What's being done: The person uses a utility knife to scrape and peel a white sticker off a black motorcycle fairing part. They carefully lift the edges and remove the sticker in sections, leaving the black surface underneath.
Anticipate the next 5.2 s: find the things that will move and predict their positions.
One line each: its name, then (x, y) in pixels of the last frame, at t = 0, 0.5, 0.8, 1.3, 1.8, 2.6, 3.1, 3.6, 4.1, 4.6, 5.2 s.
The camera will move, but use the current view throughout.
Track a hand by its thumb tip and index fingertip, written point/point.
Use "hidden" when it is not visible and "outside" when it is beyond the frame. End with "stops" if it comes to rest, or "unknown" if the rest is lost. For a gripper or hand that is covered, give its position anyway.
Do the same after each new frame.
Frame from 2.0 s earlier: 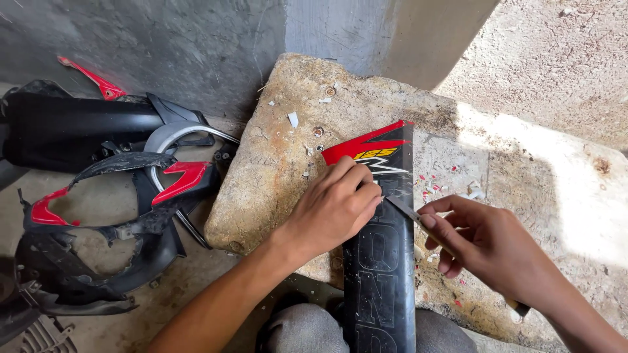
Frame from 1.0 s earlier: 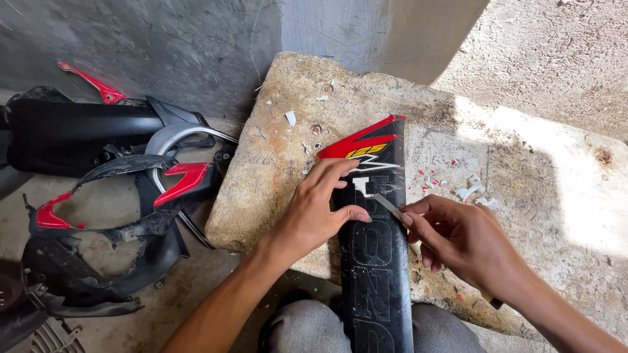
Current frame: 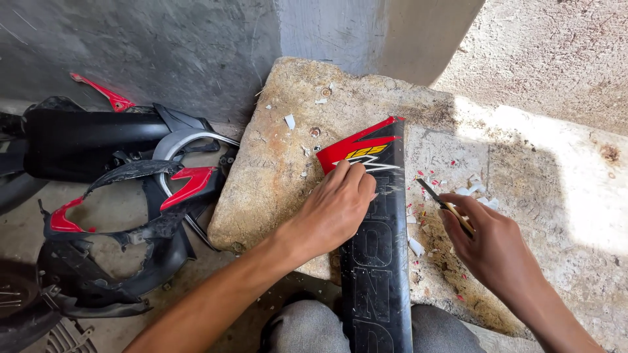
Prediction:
pale yellow utility knife: (463, 222) (456, 220) (453, 217) (464, 237) stops
left hand: (369, 190)/(364, 193) (360, 189)/(356, 193) (369, 203)/(361, 192) (358, 186)/(357, 192) (371, 204)/(368, 181) (355, 178)/(351, 180) (343, 158)/(346, 158) (340, 176)/(352, 165) (347, 184)/(359, 183) (347, 183)/(351, 188) (347, 171)/(353, 178)
right hand: (442, 218)/(441, 199) (445, 228)/(440, 200) (442, 226)/(439, 199) (389, 269)/(390, 227) (376, 285)/(373, 255) (376, 286)/(372, 254) stops

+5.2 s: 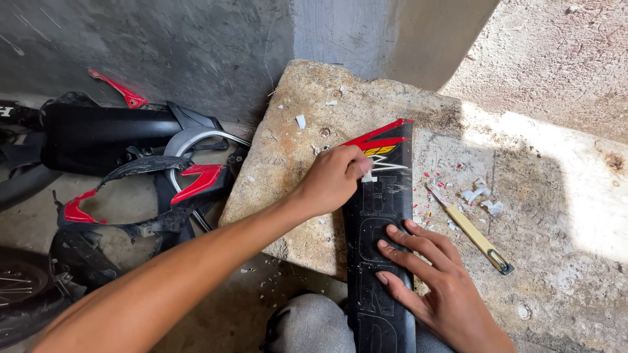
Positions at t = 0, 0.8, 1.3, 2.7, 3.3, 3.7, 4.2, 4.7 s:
small white sticker piece: (369, 177) (368, 178) (313, 98) hidden hidden hidden hidden hidden
left hand: (356, 167)/(362, 175) (360, 172)/(360, 175) (321, 103)/(317, 106) (367, 175)/(353, 140) (365, 176)/(349, 138) (366, 175)/(352, 135) (367, 176)/(351, 136) (361, 170)/(356, 136)
right hand: (381, 281)/(380, 248) (380, 281)/(378, 247) (383, 282)/(380, 249) (386, 204)/(382, 199) (387, 203)/(384, 196) (384, 195)/(386, 191) (392, 196)/(389, 185) (375, 190)/(382, 186)

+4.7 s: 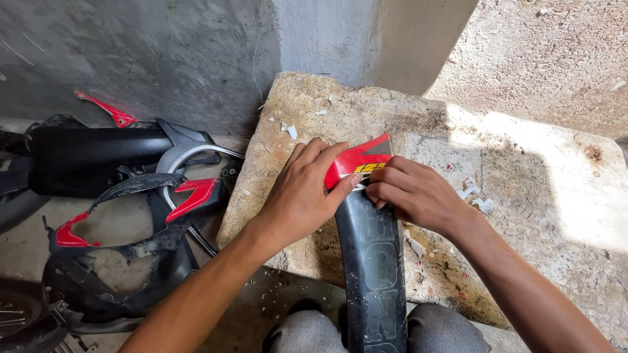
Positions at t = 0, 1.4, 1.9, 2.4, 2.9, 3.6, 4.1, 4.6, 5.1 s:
black motorcycle fairing panel with red 125 R decal: (373, 255) (391, 262) (387, 261) (389, 260) (447, 232) (351, 258) (319, 263) (283, 249) (285, 230)
pale yellow utility knife: hidden (464, 225) (479, 218) (455, 256) (552, 232) (459, 266) (494, 243) (471, 230) (476, 229)
left hand: (353, 179)/(346, 146) (399, 274)/(388, 202) (400, 295)/(379, 216) (394, 280)/(374, 214) (468, 200)/(468, 158) (372, 227)/(399, 183) (342, 236)/(368, 204) (351, 213)/(367, 170) (388, 256)/(384, 172)
right hand: (368, 198)/(374, 193) (449, 226)/(448, 210) (466, 220)/(476, 206) (412, 261)/(421, 228) (495, 214)/(490, 221) (415, 254)/(403, 263) (446, 230)/(454, 209) (434, 221)/(441, 206) (435, 216)/(441, 211)

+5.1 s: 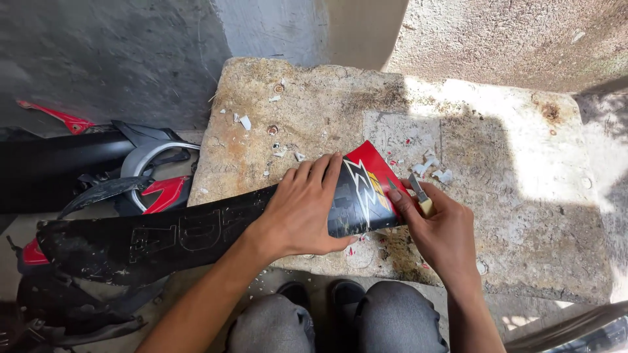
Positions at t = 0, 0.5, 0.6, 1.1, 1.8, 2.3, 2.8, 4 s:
black motorcycle fairing panel with red 125 R decal: (240, 224) (259, 257) (263, 263) (272, 268) (271, 274) (264, 280) stops
pale yellow utility knife: (426, 204) (432, 210) (435, 212) (430, 212) (443, 220) (415, 253) (412, 256) (418, 257)
left hand: (349, 239)/(338, 154) (361, 247)/(336, 164) (370, 257)/(338, 171) (386, 244)/(341, 159) (382, 249)/(337, 162) (394, 248)/(331, 161) (392, 236)/(320, 166) (392, 243)/(323, 165)
right hand: (392, 193)/(400, 188) (401, 196)/(409, 185) (402, 201)/(409, 191) (403, 194)/(405, 183) (431, 217)/(448, 205) (396, 252)/(396, 237) (392, 253)/(395, 243) (394, 247)/(393, 244)

